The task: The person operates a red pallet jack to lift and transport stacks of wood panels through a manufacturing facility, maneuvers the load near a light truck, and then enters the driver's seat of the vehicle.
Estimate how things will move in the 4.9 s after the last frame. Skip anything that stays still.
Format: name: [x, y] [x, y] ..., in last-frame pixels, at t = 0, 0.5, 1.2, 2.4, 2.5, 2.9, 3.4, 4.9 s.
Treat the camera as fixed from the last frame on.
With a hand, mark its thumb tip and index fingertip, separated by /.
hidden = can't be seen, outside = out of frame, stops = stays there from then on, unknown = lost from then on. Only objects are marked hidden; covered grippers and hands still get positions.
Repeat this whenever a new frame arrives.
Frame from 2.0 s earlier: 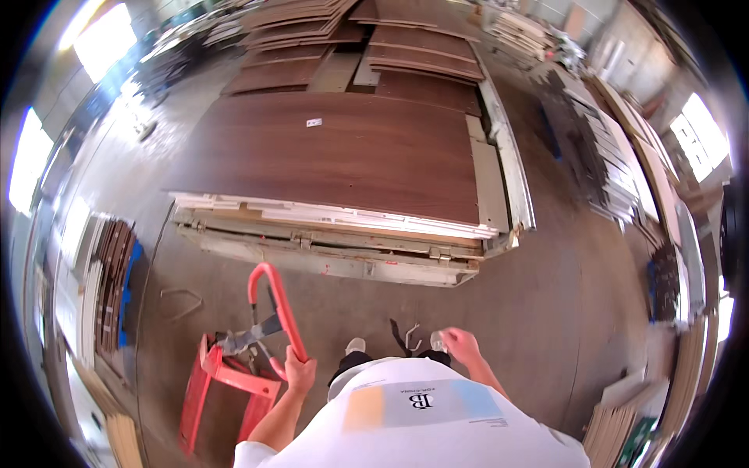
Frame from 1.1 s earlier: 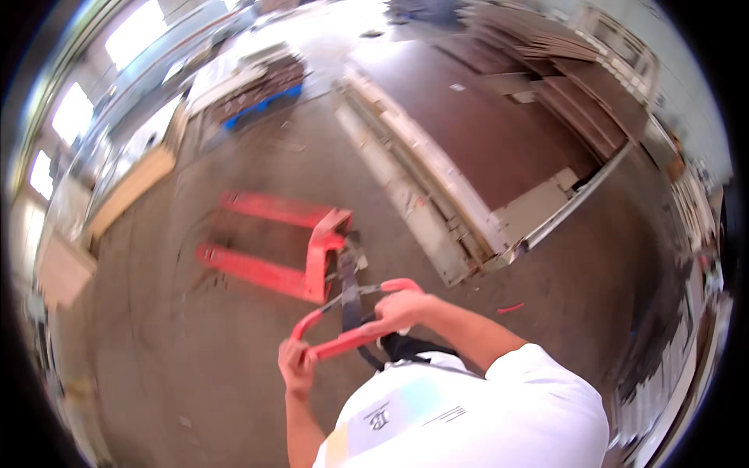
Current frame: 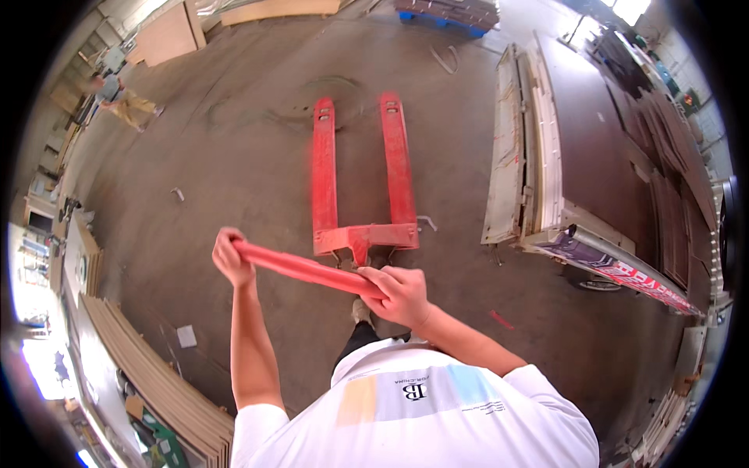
red pallet jack: [364, 239] [380, 251] [370, 268] [402, 262] [400, 259] [399, 262] [412, 246] [398, 199]
left hand: [241, 235]/[241, 237] [377, 343]/[364, 339] [347, 312]/[340, 311] [369, 293]/[364, 298] [375, 285]/[370, 290] [380, 281]/[374, 285] [369, 263]/[364, 267] [388, 213]/[381, 210]
right hand: [367, 287]/[367, 271] [423, 240]/[434, 242] [378, 207]/[389, 213] [446, 250]/[452, 257] [456, 254]/[460, 261] [462, 269]/[465, 277] [458, 263]/[461, 271] [474, 233]/[473, 241]

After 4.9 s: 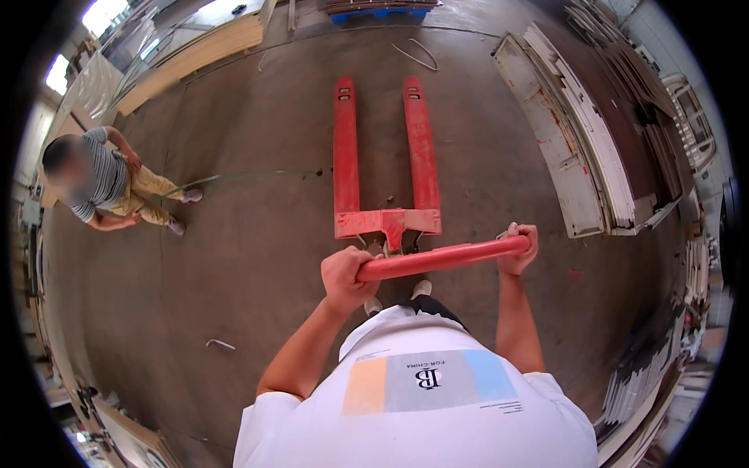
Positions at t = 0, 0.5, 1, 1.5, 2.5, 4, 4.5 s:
red pallet jack: [390, 223] [417, 226] [423, 174] [397, 110] [441, 74] [425, 25] [414, 34]
left hand: [386, 259]/[374, 262] [409, 268]/[402, 267] [335, 198]/[329, 200] [292, 80]/[288, 87] [385, 28]/[380, 31] [428, 94]/[423, 94] [428, 130]/[422, 131]
right hand: [516, 223]/[518, 235] [519, 192]/[523, 204] [458, 137]/[466, 147] [412, 104]/[422, 99] [464, 76]/[471, 76] [482, 88]/[480, 84] [470, 121]/[470, 118]

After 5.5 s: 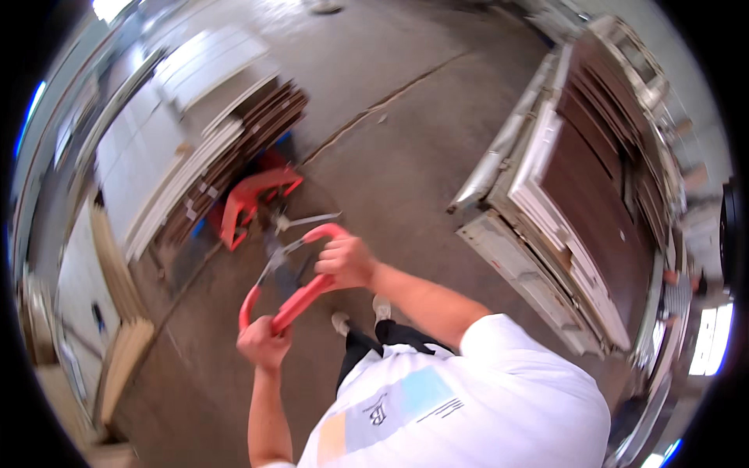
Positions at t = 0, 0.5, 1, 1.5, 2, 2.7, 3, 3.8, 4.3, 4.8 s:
red pallet jack: [260, 204] [260, 202] [265, 183] [261, 198] [258, 204] [259, 211] [250, 209] [250, 209] [247, 199] [249, 213]
left hand: [288, 323]/[284, 331] [329, 344]/[319, 340] [331, 351]/[322, 351] [256, 307]/[260, 315] [331, 338]/[331, 346] [360, 344]/[359, 351] [297, 320]/[300, 328] [353, 347]/[351, 353] [319, 330]/[319, 337] [285, 304]/[289, 316]
right hand: [328, 291]/[339, 275] [364, 309]/[376, 293] [368, 325]/[368, 318] [304, 286]/[317, 261] [384, 313]/[393, 302] [402, 318]/[404, 311] [357, 279]/[368, 269] [396, 311]/[401, 308] [371, 286]/[385, 282] [349, 256]/[362, 252]

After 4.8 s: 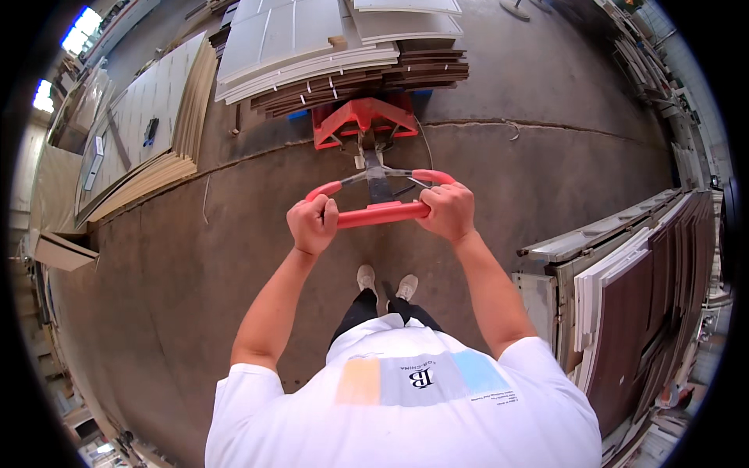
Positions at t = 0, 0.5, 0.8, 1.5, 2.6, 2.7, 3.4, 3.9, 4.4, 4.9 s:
left hand: [341, 214]/[335, 227] [363, 264]/[359, 272] [340, 245]/[338, 253] [371, 218]/[362, 228] [354, 193]/[347, 203] [341, 161]/[336, 175] [350, 231]/[336, 236] [360, 276]/[349, 268] [378, 326]/[374, 316] [380, 337]/[375, 330]
right hand: [421, 213]/[434, 217] [424, 267]/[432, 267] [418, 240]/[429, 245] [441, 221]/[451, 224] [422, 205]/[436, 200] [413, 174]/[431, 171] [411, 242]/[434, 235] [423, 267]/[440, 257] [429, 316]/[432, 307] [427, 327]/[434, 321]

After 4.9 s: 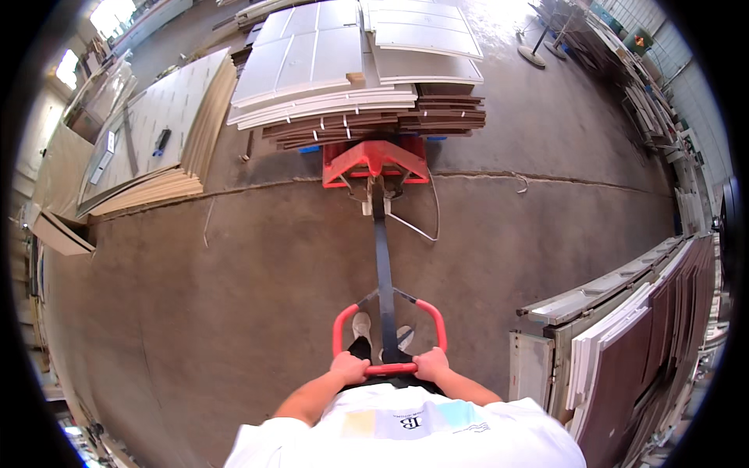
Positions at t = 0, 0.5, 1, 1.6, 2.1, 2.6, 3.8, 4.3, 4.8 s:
left hand: [367, 379]/[363, 372] [357, 338]/[348, 338] [363, 312]/[343, 307] [362, 300]/[352, 306] [375, 348]/[364, 352] [374, 367]/[357, 360] [352, 273]/[348, 264] [337, 254]/[339, 244] [335, 260]/[338, 251]
right hand: [416, 373]/[423, 368] [413, 334]/[431, 329] [418, 311]/[441, 304] [415, 314]/[436, 303] [411, 361]/[422, 350] [405, 364]/[421, 356] [390, 246]/[404, 251] [374, 240]/[389, 241] [373, 250]/[389, 252]

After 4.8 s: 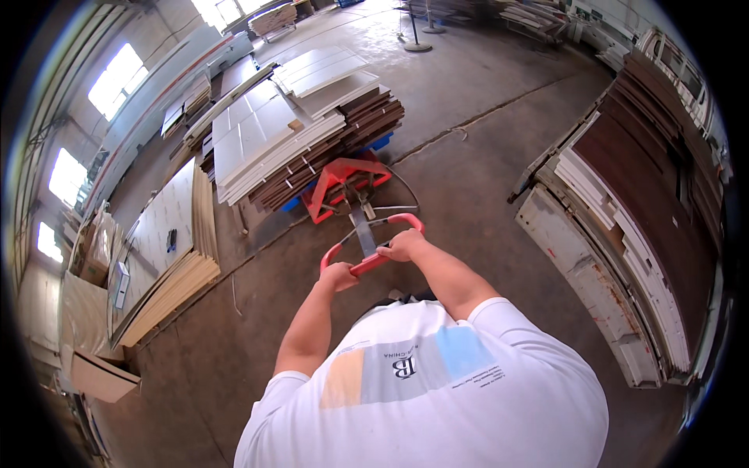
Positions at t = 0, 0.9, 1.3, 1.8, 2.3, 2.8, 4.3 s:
red pallet jack: [348, 183] [358, 197] [372, 223] [378, 237] [390, 259] [401, 292] [515, 400]
blue pallet stacked with white and brown wood panels: [303, 124] [311, 142] [324, 169] [329, 189] [341, 217] [360, 267] [547, 376]
left hand: [358, 281]/[358, 275] [374, 305]/[373, 297] [386, 328]/[385, 320] [385, 342]/[385, 334] [391, 366]/[389, 357] [405, 391]/[402, 381] [456, 465]/[445, 458]
right hand: [382, 251]/[397, 250] [400, 275]/[414, 274] [414, 302]/[430, 300] [416, 323]/[430, 320] [421, 346]/[436, 342] [436, 375]/[451, 369] [508, 444]/[517, 436]

